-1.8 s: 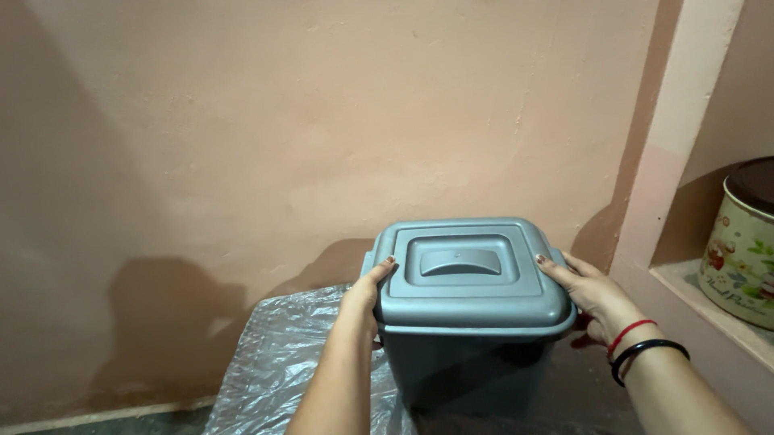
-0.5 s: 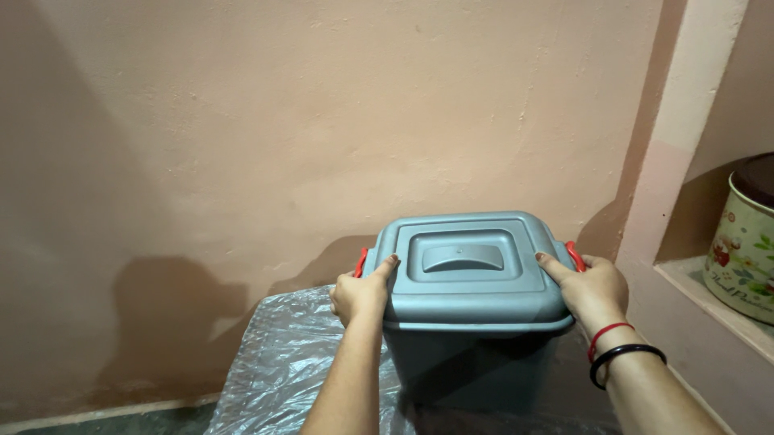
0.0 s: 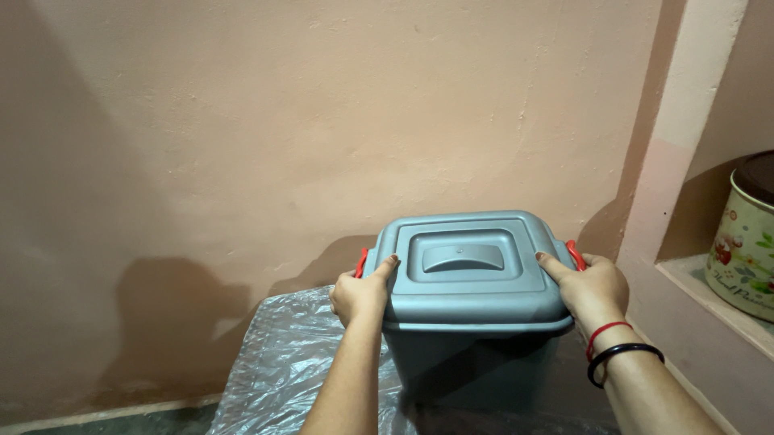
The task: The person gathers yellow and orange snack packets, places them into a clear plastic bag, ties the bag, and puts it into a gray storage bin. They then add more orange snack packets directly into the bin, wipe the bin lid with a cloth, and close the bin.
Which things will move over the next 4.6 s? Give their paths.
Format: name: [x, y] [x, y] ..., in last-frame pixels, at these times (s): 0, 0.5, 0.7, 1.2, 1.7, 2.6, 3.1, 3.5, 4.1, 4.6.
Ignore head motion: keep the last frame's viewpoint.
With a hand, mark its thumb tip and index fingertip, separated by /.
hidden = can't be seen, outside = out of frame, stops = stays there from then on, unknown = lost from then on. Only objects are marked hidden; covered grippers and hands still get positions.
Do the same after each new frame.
right hand: [539, 257]/[564, 275] [539, 258]/[569, 270] [539, 258]/[567, 273] [537, 264]/[568, 281] [537, 262]/[577, 286] [539, 264]/[568, 272] [539, 262]/[568, 269] [524, 265]/[516, 243] [421, 266]/[415, 247] [424, 265]/[418, 248]

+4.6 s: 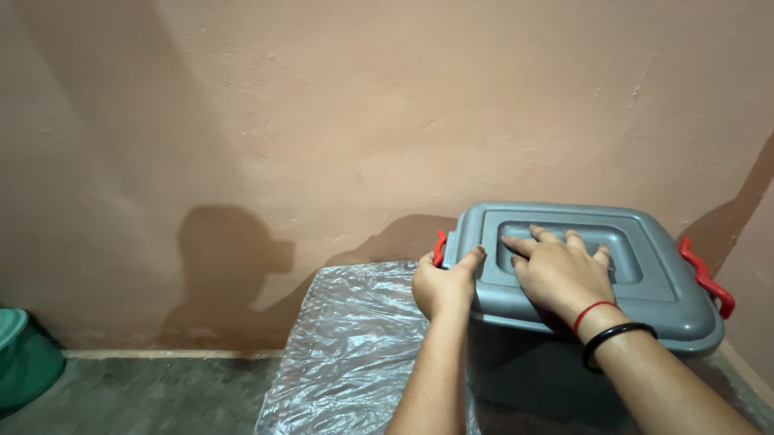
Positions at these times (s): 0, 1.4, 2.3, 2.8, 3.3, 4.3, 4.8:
gray storage bin with lid and red latches: [573, 300] [570, 296] [568, 311] [577, 313] [563, 317] [307, 322] [161, 367]
left hand: [483, 249]/[445, 256] [481, 253]/[433, 248] [495, 268]/[453, 265] [500, 265]/[454, 251] [471, 267]/[457, 285] [195, 326]/[199, 335] outside
right hand: [515, 258]/[506, 237] [513, 258]/[517, 227] [631, 253]/[680, 283] [663, 256]/[699, 287] [637, 267]/[654, 279] [355, 244]/[375, 248] [220, 273]/[255, 279]

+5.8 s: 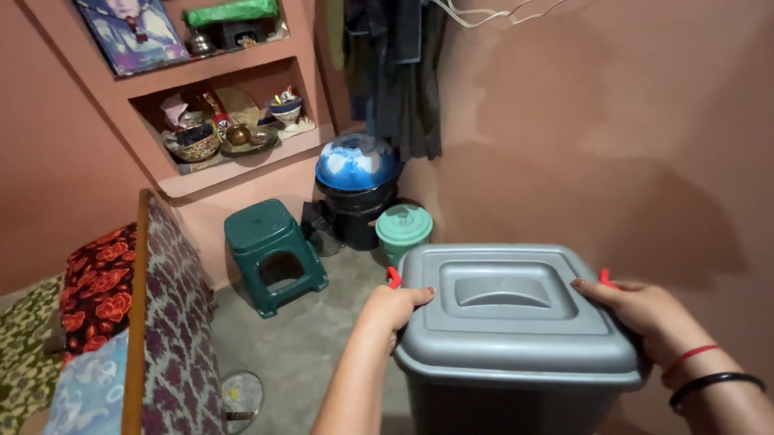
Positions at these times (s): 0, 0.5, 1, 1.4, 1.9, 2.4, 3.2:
gray storage bin with lid and red latches: [510, 331] [474, 317] [437, 302] [428, 302] [439, 315] [444, 324] [434, 321]
left hand: [431, 292]/[426, 298] [406, 275]/[401, 282] [388, 272]/[387, 280] [388, 293]/[391, 304] [397, 308]/[400, 319] [406, 325]/[412, 328] [410, 325]/[406, 324]
right hand: [583, 283]/[584, 297] [538, 281]/[547, 297] [479, 271]/[493, 282] [460, 279]/[481, 282] [465, 296]/[484, 295] [469, 303]/[483, 302] [466, 312]/[495, 319]

